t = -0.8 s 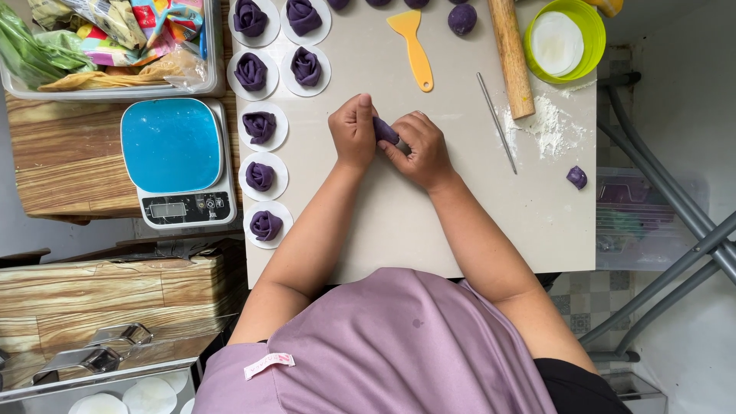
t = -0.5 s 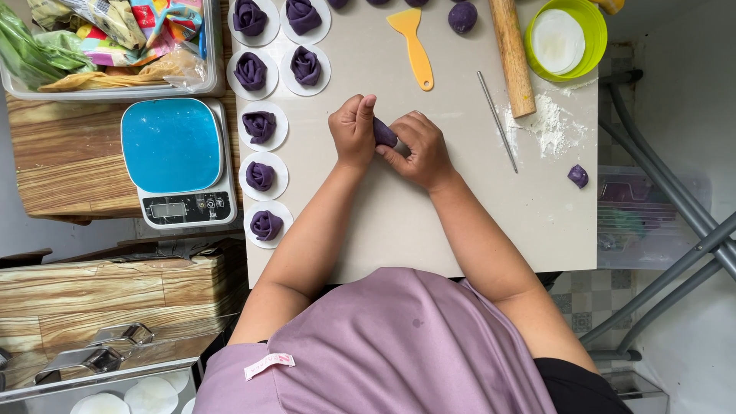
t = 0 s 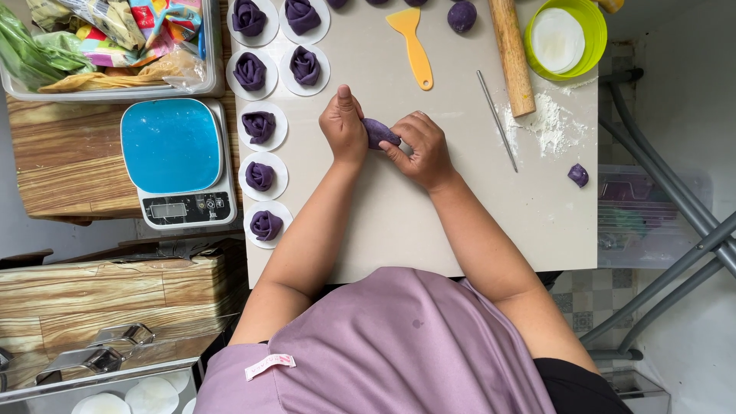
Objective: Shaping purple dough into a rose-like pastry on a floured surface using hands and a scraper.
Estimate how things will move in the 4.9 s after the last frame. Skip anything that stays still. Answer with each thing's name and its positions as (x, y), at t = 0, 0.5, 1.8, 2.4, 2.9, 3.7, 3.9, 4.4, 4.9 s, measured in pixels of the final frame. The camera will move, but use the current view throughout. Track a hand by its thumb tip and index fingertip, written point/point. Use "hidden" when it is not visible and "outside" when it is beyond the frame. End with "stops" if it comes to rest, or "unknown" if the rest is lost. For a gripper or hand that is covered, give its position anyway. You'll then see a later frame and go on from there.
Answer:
left hand: (341, 89)/(362, 118) (352, 96)/(374, 118) (336, 104)/(374, 117) (352, 96)/(376, 125) (329, 105)/(373, 116) (341, 94)/(369, 120) (348, 93)/(376, 116) (340, 96)/(370, 120) (335, 108)/(371, 118)

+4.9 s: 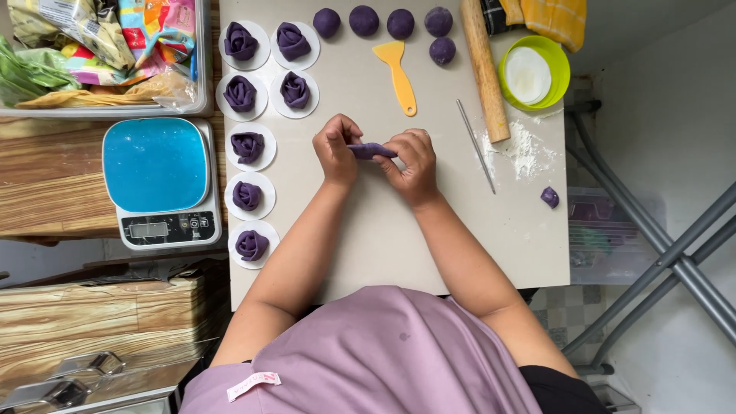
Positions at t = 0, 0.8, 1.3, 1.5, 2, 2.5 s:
left hand: (326, 130)/(359, 140) (342, 116)/(360, 137) (332, 112)/(350, 137) (327, 120)/(361, 133) (353, 115)/(355, 145) (366, 117)/(363, 146)
right hand: (374, 155)/(383, 152) (371, 153)/(379, 151) (363, 158)/(373, 158) (369, 153)/(377, 153) (359, 165)/(371, 154) (374, 152)/(386, 153)

